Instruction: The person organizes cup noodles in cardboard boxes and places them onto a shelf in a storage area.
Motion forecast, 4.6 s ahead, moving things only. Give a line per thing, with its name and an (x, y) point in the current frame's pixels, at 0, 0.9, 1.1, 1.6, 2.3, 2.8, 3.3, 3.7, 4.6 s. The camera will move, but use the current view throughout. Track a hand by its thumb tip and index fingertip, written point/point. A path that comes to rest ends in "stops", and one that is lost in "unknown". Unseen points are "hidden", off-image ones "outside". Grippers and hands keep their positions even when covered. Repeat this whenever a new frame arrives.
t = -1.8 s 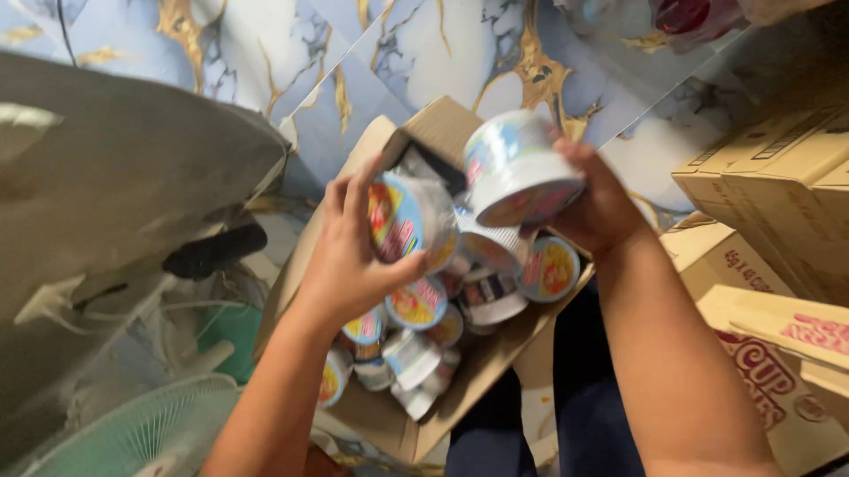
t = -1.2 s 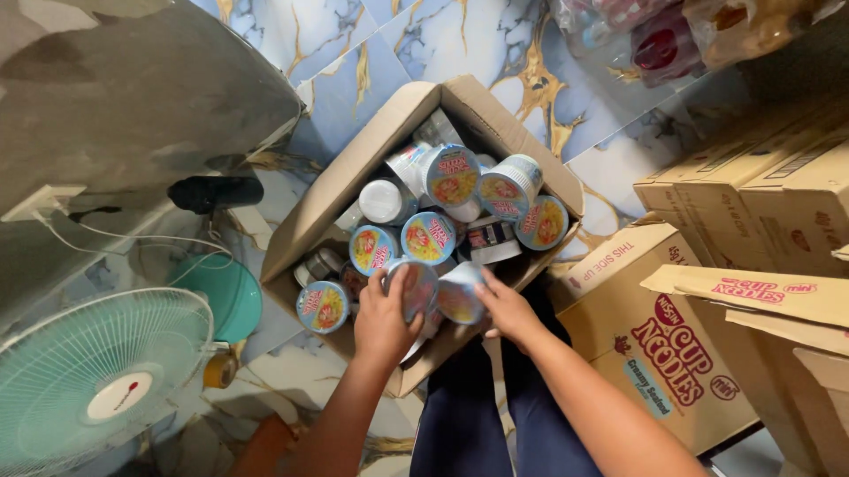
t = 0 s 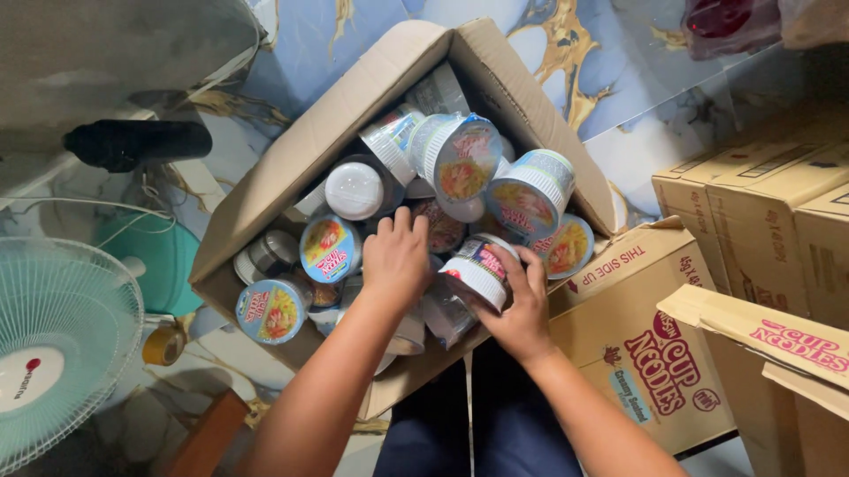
black lid noodle cup: (479, 272) (508, 281) (509, 284) (550, 364) outside hidden hidden hidden hidden
black lid noodle cup: hidden hidden hidden (431, 290) outside hidden hidden hidden hidden
left hand: (423, 253)/(419, 234) (434, 223)/(423, 215) (448, 240)/(417, 205) (461, 331)/(407, 292) outside unknown
right hand: (468, 297)/(493, 247) (518, 288)/(508, 269) (518, 287)/(506, 269) (544, 332)/(540, 288) outside unknown

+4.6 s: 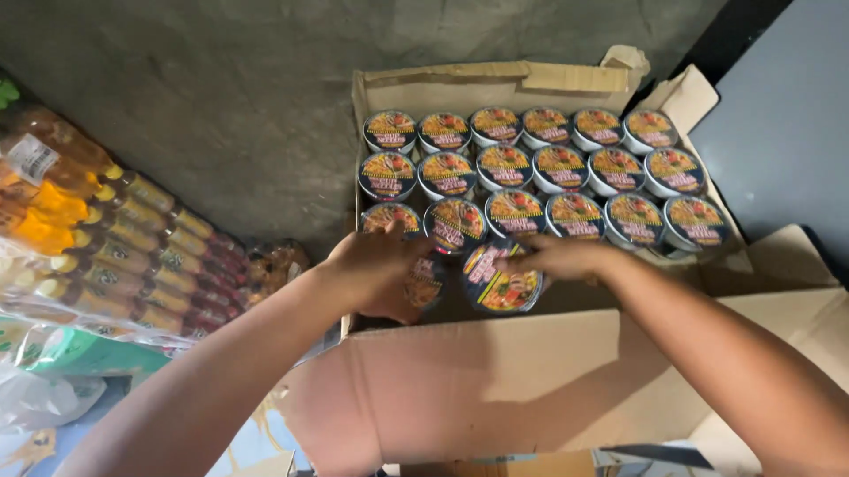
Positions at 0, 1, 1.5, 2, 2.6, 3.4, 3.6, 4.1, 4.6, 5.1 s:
black lid noodle cup: (504, 277) (501, 261) (492, 267) (493, 271) (520, 271) (539, 277) (545, 278) (567, 274) (620, 272) (719, 260)
black lid noodle cup: (415, 281) (413, 288) (413, 286) (415, 283) (407, 277) (396, 269) stops
left hand: (412, 323)/(434, 235) (409, 275)/(413, 249) (397, 262)/(405, 245) (421, 308)/(413, 258) (456, 286)/(464, 266) (487, 297)/(503, 265) (503, 306)/(499, 279) (524, 293)/(515, 277) (564, 301)/(573, 275) (652, 285)/(669, 281)
right hand: (501, 267)/(510, 239) (498, 270)/(492, 250) (504, 277)/(488, 242) (513, 265)/(505, 252) (527, 243)/(525, 237) (535, 245)/(532, 239) (532, 247)/(533, 244) (596, 282)/(584, 254) (629, 281)/(628, 277) (700, 242)/(698, 226)

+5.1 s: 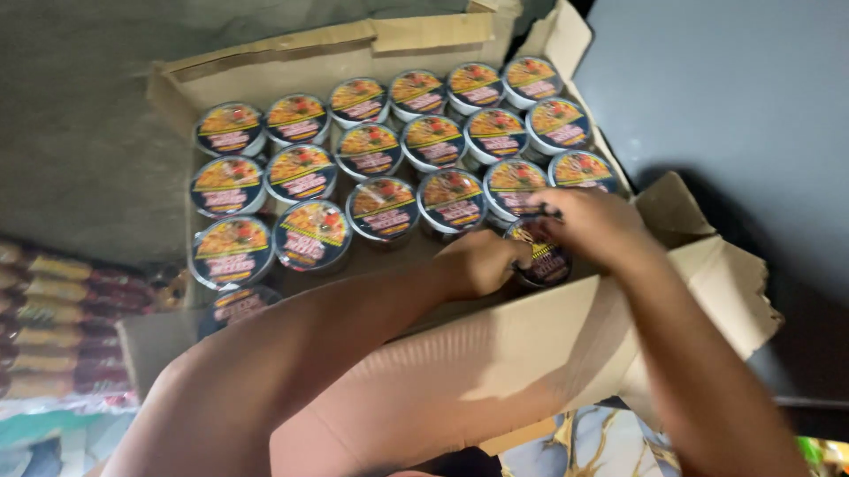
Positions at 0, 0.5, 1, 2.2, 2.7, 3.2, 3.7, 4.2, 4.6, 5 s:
black lid noodle cup: (537, 253) (558, 240) (553, 241) (552, 248) (516, 273) (516, 273) (516, 273) (549, 249) (570, 234) (568, 231)
black lid noodle cup: (239, 311) (239, 311) (239, 311) hidden (243, 327) (261, 327) (352, 292) (460, 258) (482, 253) (500, 238)
left hand: (507, 273)/(524, 265) (535, 273)/(548, 257) (531, 251)/(504, 234) (448, 264)/(447, 245) (221, 356)/(233, 294) (212, 346)/(254, 281) (314, 313)/(334, 260) (437, 283)/(442, 256) (463, 275)/(462, 252) (492, 269)/(481, 235)
right hand: (545, 219)/(543, 201) (567, 248)/(562, 212) (572, 222)/(575, 214) (559, 255)/(556, 223) (487, 250)/(472, 212) (302, 337)/(274, 300) (372, 296)/(346, 271) (511, 250)/(480, 229) (570, 237)/(568, 215) (561, 244)/(552, 227)

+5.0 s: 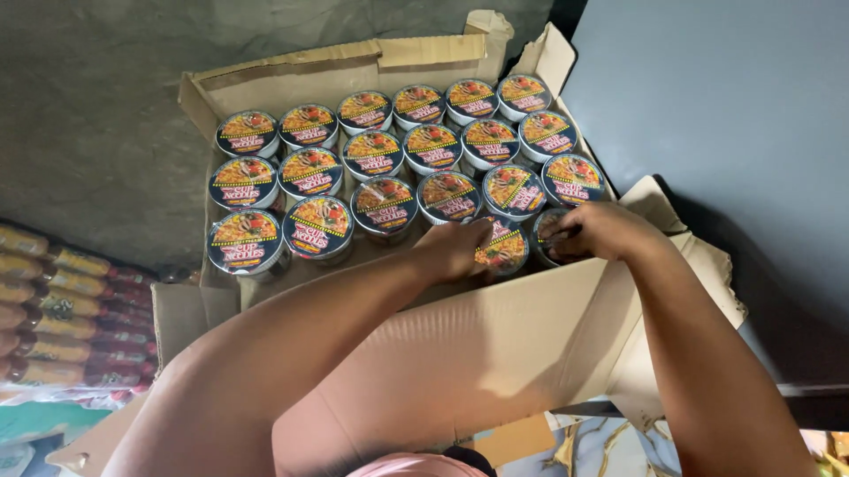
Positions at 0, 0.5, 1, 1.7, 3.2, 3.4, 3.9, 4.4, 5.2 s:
left hand: (490, 275)/(480, 243) (493, 275)/(490, 224) (500, 266)/(496, 265) (493, 268)/(494, 250) (424, 253)/(421, 236) (287, 407)/(280, 394) outside outside outside
right hand: (558, 254)/(550, 238) (557, 253)/(545, 234) (559, 258)/(542, 246) (559, 252)/(552, 243) (510, 212)/(499, 189) (413, 260)/(398, 230) outside outside outside

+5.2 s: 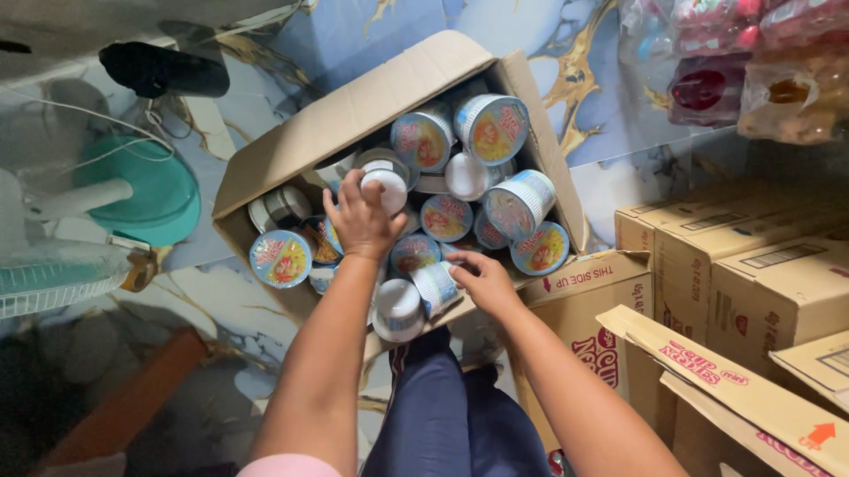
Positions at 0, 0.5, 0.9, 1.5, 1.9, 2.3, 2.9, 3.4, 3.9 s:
black lid noodle cup: (382, 187) (463, 237) (471, 251) (472, 253) (469, 273) (474, 270) (497, 279) (580, 330) outside
black lid noodle cup: hidden hidden hidden hidden hidden hidden (410, 228) (448, 259) (704, 367)
left hand: (406, 216)/(380, 184) (456, 275)/(439, 241) (431, 194)/(437, 195) (434, 207)/(421, 210) (433, 226)/(429, 206) (436, 225)/(424, 199) (419, 261)/(387, 211) (448, 293)/(418, 242) (672, 441)/(661, 294)
right hand: (451, 271)/(447, 259) (455, 242)/(477, 224) (461, 253)/(483, 238) (464, 263)/(488, 240) (460, 288)/(483, 243) (467, 286)/(484, 241) (485, 294)/(504, 242) (537, 326)/(582, 244) outside

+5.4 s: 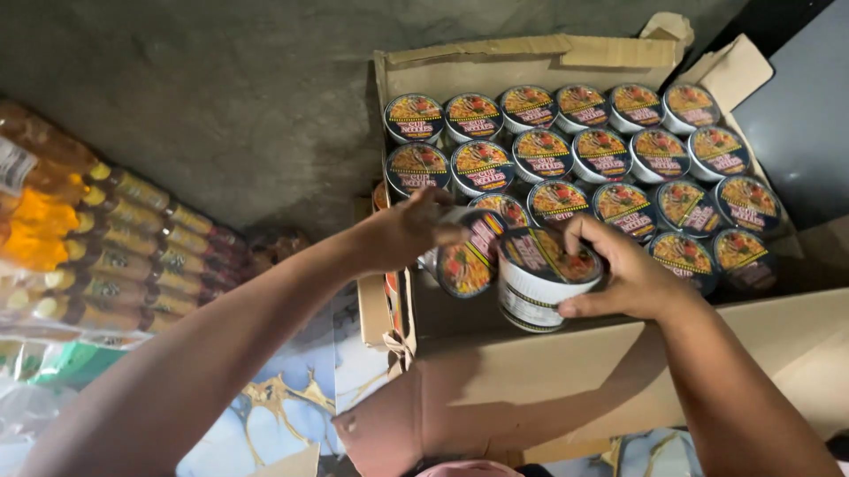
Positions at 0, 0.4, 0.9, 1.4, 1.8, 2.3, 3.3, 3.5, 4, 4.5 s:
black lid noodle cup: (682, 261) (682, 261) (682, 261) (694, 273) (704, 283) (703, 278) (714, 273) (715, 276) (709, 269) (703, 263)
black lid noodle cup: (547, 276) (606, 279) (629, 289) (657, 296) (662, 298) (664, 288) (658, 283) (667, 285) (655, 280) (644, 279)
black lid noodle cup: (464, 254) (540, 268) (641, 302) (648, 311) hidden hidden (701, 302) (701, 302) (660, 303) (716, 295)
left hand: (467, 233)/(453, 204) (510, 257)/(484, 225) (574, 277)/(545, 246) (536, 305)/(540, 283) (634, 310)/(674, 306) (650, 323)/(682, 282) (634, 297)/(643, 286) (646, 299)/(648, 277) (534, 302)/(565, 246) (570, 277)/(601, 265)
right hand: (564, 313)/(579, 259) (614, 323)/(627, 273) (666, 318)/(645, 286) (668, 273)/(676, 269) (718, 307)/(703, 270) (715, 314)/(714, 263) (726, 305)/(673, 250) (720, 308)/(671, 247) (694, 292)/(665, 268) (685, 299)/(657, 285)

